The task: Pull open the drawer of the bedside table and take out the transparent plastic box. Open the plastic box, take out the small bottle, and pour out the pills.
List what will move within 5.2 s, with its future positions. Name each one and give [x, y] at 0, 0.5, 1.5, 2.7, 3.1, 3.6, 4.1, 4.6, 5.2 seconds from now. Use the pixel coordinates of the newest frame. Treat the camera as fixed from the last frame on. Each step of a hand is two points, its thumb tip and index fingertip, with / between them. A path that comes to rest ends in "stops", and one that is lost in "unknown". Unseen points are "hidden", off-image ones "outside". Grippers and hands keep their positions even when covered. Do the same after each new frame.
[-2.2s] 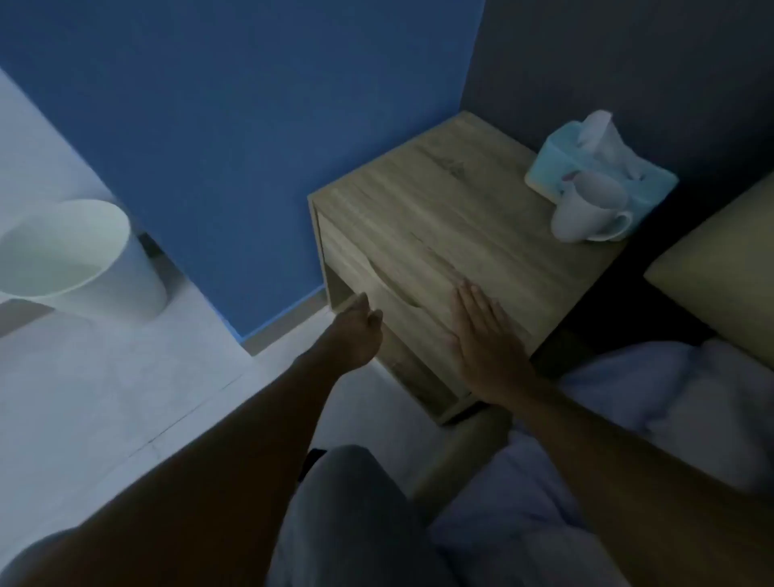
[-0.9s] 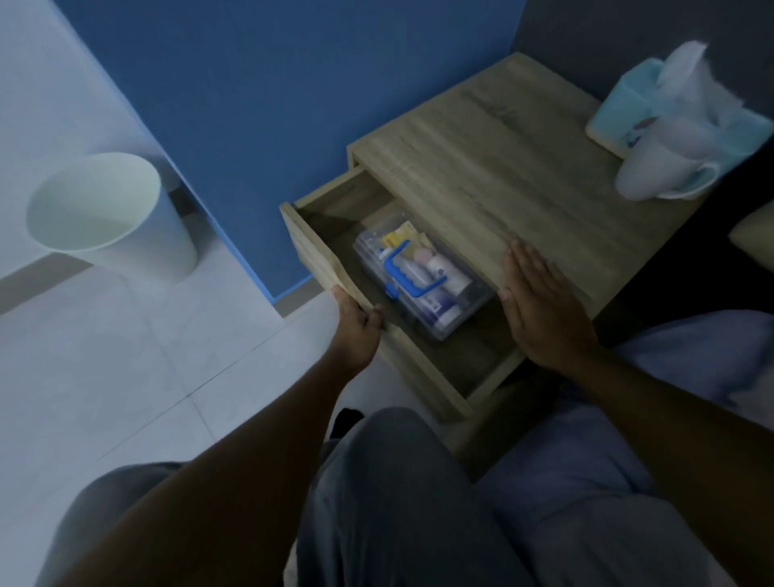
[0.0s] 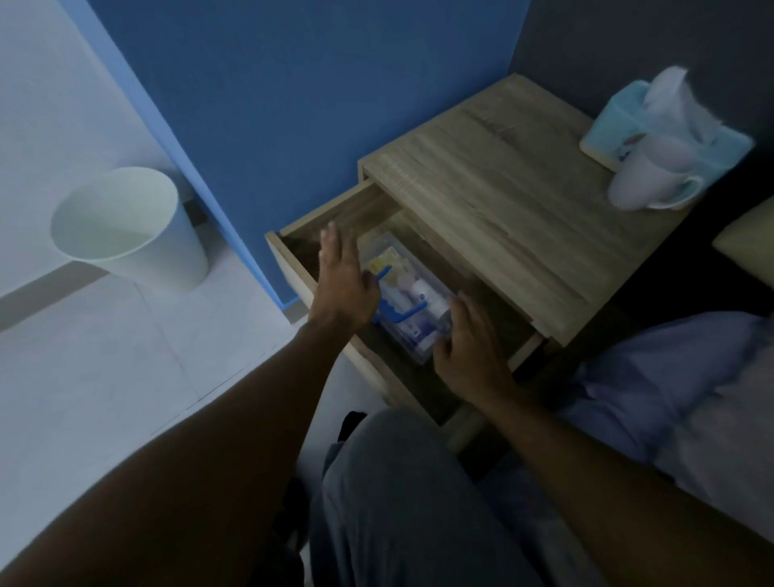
clear plastic box with blue handle: [403, 297] [405, 281] [441, 130] [439, 116] [436, 121] [446, 123] [452, 140] [444, 142] [445, 147]
pink bottle cap: [418, 263] [418, 263] [438, 120] [449, 124] stops
left hand: [372, 273]/[351, 223] [388, 263]/[356, 243] [386, 90]/[361, 80] [428, 141]/[419, 169] [404, 164]/[403, 162] [402, 172]/[403, 122] [411, 184]/[429, 127] stops
right hand: [435, 334]/[449, 293] [424, 321]/[475, 297] [488, 158]/[521, 148] [452, 174]/[506, 117] [451, 180]/[504, 124] [482, 144]/[516, 86] [563, 110]/[611, 61] [507, 93]/[504, 63] [446, 119]/[440, 122]

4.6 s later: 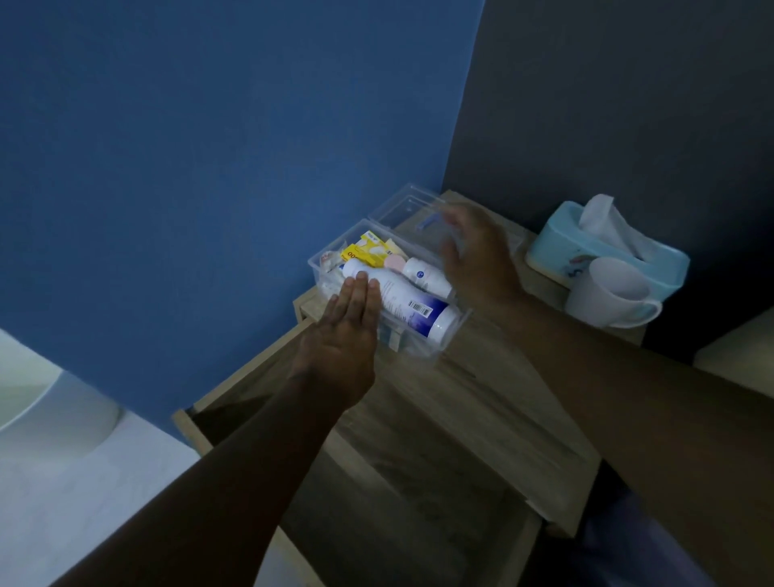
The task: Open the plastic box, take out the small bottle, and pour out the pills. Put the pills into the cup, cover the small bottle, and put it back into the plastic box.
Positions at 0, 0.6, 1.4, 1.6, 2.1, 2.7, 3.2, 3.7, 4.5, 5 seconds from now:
small clear pill bottle: hidden hidden [470, 274] [494, 287] [564, 333] [549, 347] [513, 353] [519, 381] [507, 388] [507, 388]
pink bottle cap: [394, 263] [392, 261] [477, 261] [512, 271] [589, 323] [583, 335] [587, 299] [574, 393] [556, 421] [555, 423]
left hand: [359, 342]/[372, 278] [359, 340]/[371, 276] [433, 301]/[424, 273] [480, 277]/[507, 290] [552, 314]/[609, 353] [541, 324]/[591, 334] [499, 350]/[525, 351] [545, 396]/[521, 360] [522, 398]/[507, 372] [491, 425]/[469, 377]
right hand: [451, 238]/[443, 208] [389, 260]/[384, 260] [464, 281]/[459, 247] [506, 289]/[496, 245] [579, 342]/[555, 235] [567, 377]/[530, 288] [583, 327]/[552, 258] [561, 402]/[584, 405] [545, 436]/[569, 388] [590, 412]/[602, 376]

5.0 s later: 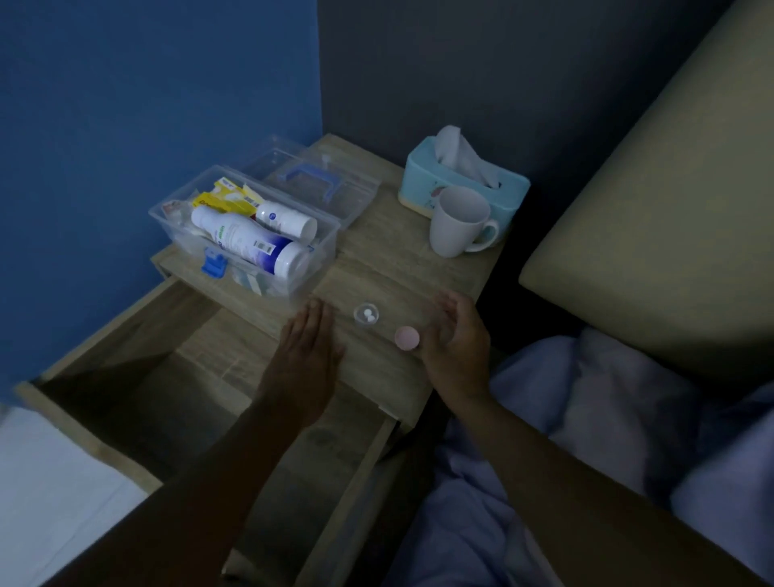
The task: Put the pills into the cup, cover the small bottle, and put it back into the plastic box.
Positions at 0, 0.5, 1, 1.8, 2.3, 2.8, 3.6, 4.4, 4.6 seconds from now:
white mug: [460, 221] [460, 221] [452, 221] [398, 248] [396, 270] stops
left hand: [342, 346]/[327, 308] [339, 354]/[323, 318] [339, 353]/[327, 311] [335, 355]/[326, 309] [334, 364]/[326, 310] [253, 323]/[261, 307] [201, 288]/[191, 221] [209, 324]/[192, 252] [211, 312]/[204, 273]
right hand: [429, 324]/[440, 291] [431, 232]/[475, 179] [443, 248]/[467, 190] [389, 286]/[405, 210] [390, 306]/[403, 224] [352, 232]/[369, 182] [328, 147]/[312, 168] [255, 265]/[259, 232] [257, 271]/[237, 224]

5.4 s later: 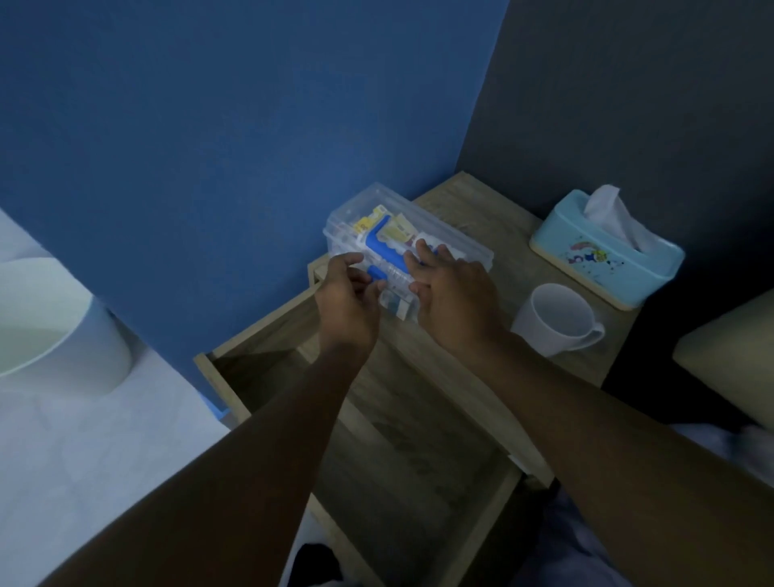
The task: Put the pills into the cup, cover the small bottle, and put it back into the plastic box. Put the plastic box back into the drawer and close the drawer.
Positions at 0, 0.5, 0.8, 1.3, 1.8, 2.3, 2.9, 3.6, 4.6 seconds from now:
wooden drawer: [375, 436] [375, 436] [375, 436] [375, 436] [375, 436] [375, 436] [375, 436] [375, 436] [361, 442]
clear plastic box with blue handle: [403, 251] [402, 250] [403, 251] [402, 256] [405, 263] [377, 340] [363, 414] [363, 411] [367, 407]
left hand: [378, 280]/[362, 255] [387, 310]/[380, 261] [429, 314]/[378, 268] [356, 220]/[322, 215] [360, 223]/[342, 235] [311, 274]/[280, 291] [315, 368]/[301, 366] [322, 373]/[311, 357] [314, 460]/[262, 412]
right hand: [416, 293]/[408, 245] [415, 289]/[409, 249] [415, 288]/[410, 249] [450, 251]/[468, 229] [459, 257]/[474, 271] [452, 352]/[473, 350] [417, 440]/[421, 434] [411, 442]/[424, 428] [483, 454]/[470, 400]

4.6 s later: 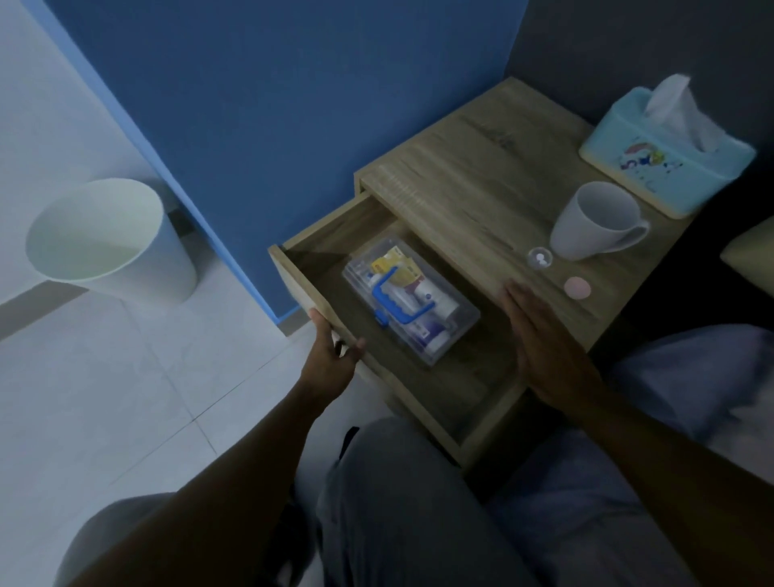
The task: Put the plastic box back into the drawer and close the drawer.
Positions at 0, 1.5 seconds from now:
wooden drawer: [405, 324] [432, 287]
left hand: [365, 338]/[319, 300] [441, 277]/[421, 241]

